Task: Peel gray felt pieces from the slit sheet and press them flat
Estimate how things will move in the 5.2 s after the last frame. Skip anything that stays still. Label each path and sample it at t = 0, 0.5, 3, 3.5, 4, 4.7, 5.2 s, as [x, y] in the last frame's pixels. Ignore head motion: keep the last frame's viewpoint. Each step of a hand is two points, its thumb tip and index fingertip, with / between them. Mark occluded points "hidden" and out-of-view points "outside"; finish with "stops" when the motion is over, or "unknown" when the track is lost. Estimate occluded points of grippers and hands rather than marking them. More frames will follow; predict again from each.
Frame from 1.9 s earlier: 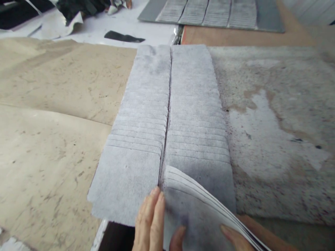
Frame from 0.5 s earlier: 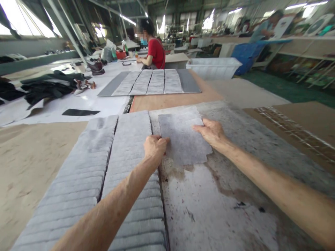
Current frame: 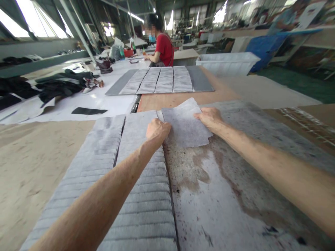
small bunch of gray felt pieces: [186, 125] [179, 120] [153, 122] hidden hidden hidden hidden
left hand: [167, 124]/[164, 126] [164, 119]/[160, 121] [147, 129]/[150, 133] unknown
right hand: [195, 116]/[199, 119] [187, 111]/[188, 113] unknown

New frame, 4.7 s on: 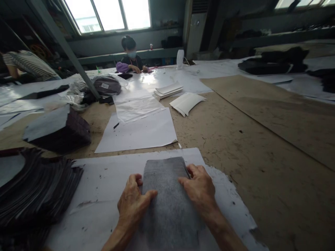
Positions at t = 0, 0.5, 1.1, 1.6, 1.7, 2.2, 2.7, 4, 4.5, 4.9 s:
stack of gray felt pieces with maroon backing: [169, 202] [179, 212] [200, 235] [196, 238] [196, 241] [198, 246] outside [201, 244] stops
left hand: [152, 189]/[141, 178] [166, 202]/[168, 202] [185, 215]/[184, 204] [185, 214]/[183, 205] [185, 213]/[182, 202] outside/[183, 220] [179, 236]/[173, 207] [177, 222]/[171, 205] [178, 206]/[167, 217] [176, 206]/[168, 216]
right hand: [183, 176]/[182, 172] [198, 193]/[194, 184] [220, 214]/[212, 212] [236, 239]/[223, 225] [229, 235]/[222, 228] outside [240, 247]/[235, 231] [226, 234]/[232, 226] [231, 228]/outside [232, 233]/[240, 249]

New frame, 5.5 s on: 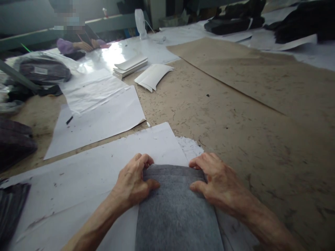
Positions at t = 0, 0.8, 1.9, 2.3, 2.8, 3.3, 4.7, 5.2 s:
stack of gray felt pieces with maroon backing: [176, 209] [172, 208] [172, 198] [170, 199] [169, 197] [169, 197] [169, 207] [170, 213]
left hand: [154, 182]/[152, 169] [150, 174]/[150, 174] [147, 173]/[147, 166] [144, 169]/[136, 179] [146, 167]/[135, 176] [145, 168]/[136, 177] [141, 211]/[147, 191] [145, 201]/[144, 189]
right hand: [198, 182]/[191, 169] [193, 182]/[193, 175] [192, 172]/[189, 163] [190, 172]/[197, 179] [191, 176]/[203, 189] [192, 174]/[201, 185] [195, 209]/[191, 193] [193, 199]/[194, 194]

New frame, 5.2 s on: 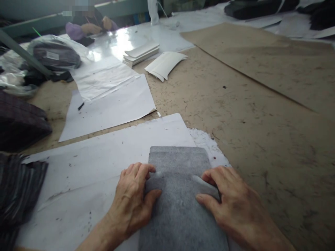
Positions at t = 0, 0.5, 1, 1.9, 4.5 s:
left hand: [156, 187]/[155, 176] [150, 181]/[143, 193] [149, 187]/[152, 175] [150, 186]/[141, 200] unknown
right hand: [205, 191]/[206, 185] [206, 182]/[214, 195] [204, 195]/[205, 180] [208, 193]/[221, 210] unknown

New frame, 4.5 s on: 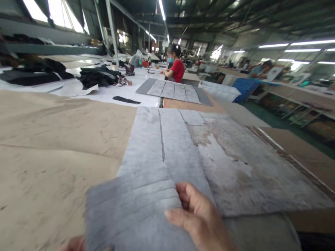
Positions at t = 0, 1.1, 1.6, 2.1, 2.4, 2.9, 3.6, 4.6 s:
stack of gray felt pieces with maroon backing: [135, 216] [203, 133] [199, 127] stops
right hand: [171, 210]/[168, 196] [208, 124]/[209, 123] [203, 120]/[205, 119] stops

